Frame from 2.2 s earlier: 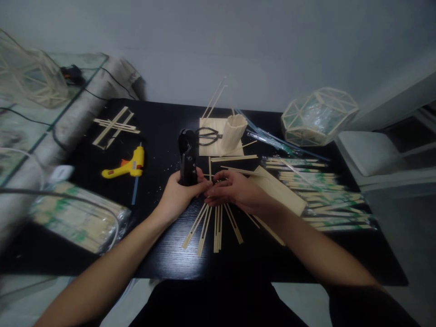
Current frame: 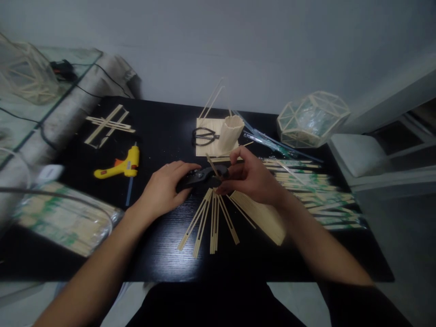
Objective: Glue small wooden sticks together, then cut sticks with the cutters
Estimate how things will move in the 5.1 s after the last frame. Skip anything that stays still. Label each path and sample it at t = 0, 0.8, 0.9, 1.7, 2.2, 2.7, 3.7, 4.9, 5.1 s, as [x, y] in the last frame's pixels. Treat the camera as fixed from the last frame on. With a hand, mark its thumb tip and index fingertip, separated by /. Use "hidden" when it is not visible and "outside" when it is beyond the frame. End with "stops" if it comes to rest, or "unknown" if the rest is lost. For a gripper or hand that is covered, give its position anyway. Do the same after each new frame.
black cutters: [199, 177] [204, 184] [204, 184] [203, 181] [193, 168] [198, 170] [200, 174] stops
thin wooden stick: [213, 166] [209, 172] [210, 171] [211, 169] [195, 151] [208, 162] stops
left hand: [187, 185]/[200, 170] [194, 189]/[202, 178] [194, 188]/[201, 178] [189, 187]/[193, 184] [189, 175]/[189, 172] [202, 177]/[190, 178] [201, 181]/[195, 180] [200, 181]/[191, 183] [201, 182]/[192, 183]
right hand: [219, 186]/[235, 165] [219, 195]/[233, 171] [219, 195]/[233, 171] [217, 190]/[232, 169] [227, 180]/[225, 176] [227, 183]/[226, 181] [211, 174]/[215, 186] [214, 176]/[215, 188] [214, 177]/[219, 192]

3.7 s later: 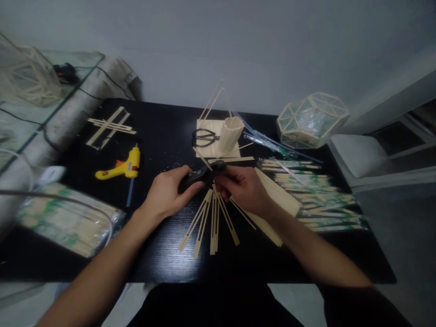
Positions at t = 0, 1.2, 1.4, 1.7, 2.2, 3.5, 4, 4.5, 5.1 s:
black cutters: [200, 174] [202, 175] [203, 176] [201, 177] [201, 180] [201, 176] [191, 165] [188, 161] [190, 162]
thin wooden stick: [206, 163] [206, 163] [206, 163] [204, 165] [204, 167] [214, 179] [208, 184] [205, 188] [206, 187]
left hand: [201, 182]/[196, 180] [200, 182]/[191, 184] [201, 183]/[193, 184] [201, 185]/[194, 187] [200, 188]/[192, 192] [203, 182]/[185, 188] [207, 180]/[203, 182] stops
right hand: [211, 175]/[215, 187] [215, 177]/[215, 188] [214, 178]/[219, 193] [211, 180]/[214, 192] [212, 185]/[213, 197] [218, 171]/[218, 171] [204, 191]/[206, 193] [208, 197]/[207, 190] [203, 193]/[204, 183]

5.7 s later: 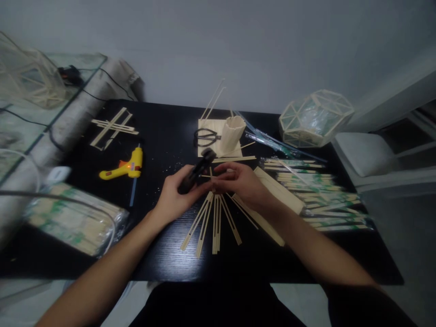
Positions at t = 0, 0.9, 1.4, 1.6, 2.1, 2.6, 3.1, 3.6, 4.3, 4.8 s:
black cutters: [196, 171] [210, 190] [210, 196] [210, 197] [212, 203] [213, 206] [214, 207] [214, 206] [199, 179] [202, 178]
left hand: [211, 185]/[206, 175] [203, 193]/[212, 178] [198, 193]/[212, 179] [197, 194]/[213, 178] [199, 195]/[214, 179] [199, 195]/[216, 177] [199, 194]/[214, 178] [197, 193]/[213, 180] [208, 190]/[207, 169] [213, 193]/[212, 181]

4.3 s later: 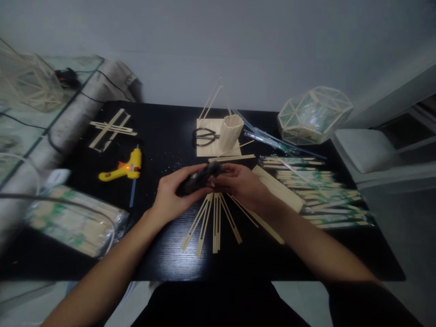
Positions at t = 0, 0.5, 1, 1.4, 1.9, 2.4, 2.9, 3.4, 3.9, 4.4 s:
black cutters: [198, 179] [201, 178] [201, 181] [202, 182] [202, 184] [202, 184] [186, 165] [203, 168] [206, 171] [208, 172]
thin wooden stick: [211, 180] [210, 175] [209, 170] [210, 170] [210, 170] [210, 170] [219, 162] stops
left hand: [208, 189]/[206, 169] [213, 193]/[211, 181] [212, 194]/[211, 179] [212, 196]/[212, 180] [213, 198]/[213, 179] [212, 196]/[213, 181] [186, 174]/[189, 164] [190, 180]/[194, 164] [193, 183]/[195, 174] [193, 186]/[192, 183]
right hand: [212, 179]/[219, 170] [209, 182]/[216, 173] [208, 186]/[215, 174] [207, 188]/[215, 174] [209, 188]/[220, 174] [209, 189]/[220, 174] [216, 172]/[234, 163] [225, 169]/[232, 170] [229, 170]/[233, 173] [230, 170]/[233, 174]

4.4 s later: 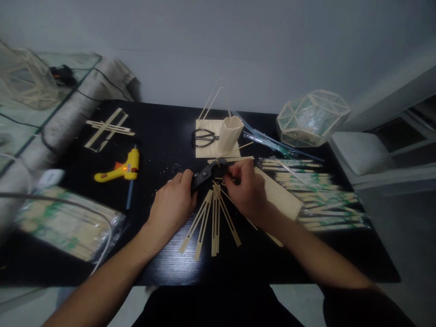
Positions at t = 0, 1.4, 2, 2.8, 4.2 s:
black cutters: [206, 174] [204, 171] [195, 168] [201, 171] [203, 173]
left hand: [192, 188]/[191, 184] [189, 184]/[188, 180] [196, 175]/[186, 183] [202, 178]/[193, 189] [202, 181]/[192, 187]
right hand: [230, 172]/[233, 176] [225, 170]/[230, 170] [226, 181]/[224, 182] [215, 171]/[215, 177] [223, 172]/[220, 182]

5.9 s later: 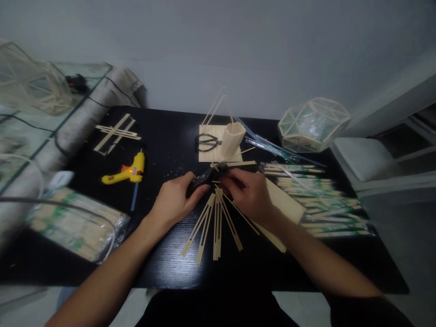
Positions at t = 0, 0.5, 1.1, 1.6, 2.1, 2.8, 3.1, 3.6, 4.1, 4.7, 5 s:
black cutters: [206, 177] [206, 178] [206, 180] [209, 189] [208, 186] [200, 172] [200, 171] [199, 170] [201, 172] [193, 166] [192, 166]
thin wooden stick: [217, 168] [215, 169] [216, 171] [223, 189] [228, 185] [227, 174] [227, 173] [226, 172] [224, 177] [211, 188] [210, 188]
left hand: [204, 184]/[197, 188] [204, 186]/[197, 189] [203, 188]/[190, 194] [211, 193]/[197, 197] [210, 190]/[192, 195] [204, 177]/[188, 190] [202, 176]/[188, 189] [202, 175]/[191, 187] [204, 178]/[195, 187] [210, 186]/[209, 185] [211, 187]/[207, 186]
right hand: [222, 177]/[219, 185] [218, 179]/[225, 192] [218, 181]/[224, 192] [221, 179]/[221, 180] [220, 176]/[223, 177] [230, 176]/[230, 178] [230, 180]/[229, 176] [224, 182]/[223, 171] [222, 179]/[222, 170] [210, 192]/[213, 185] [209, 192]/[210, 184]

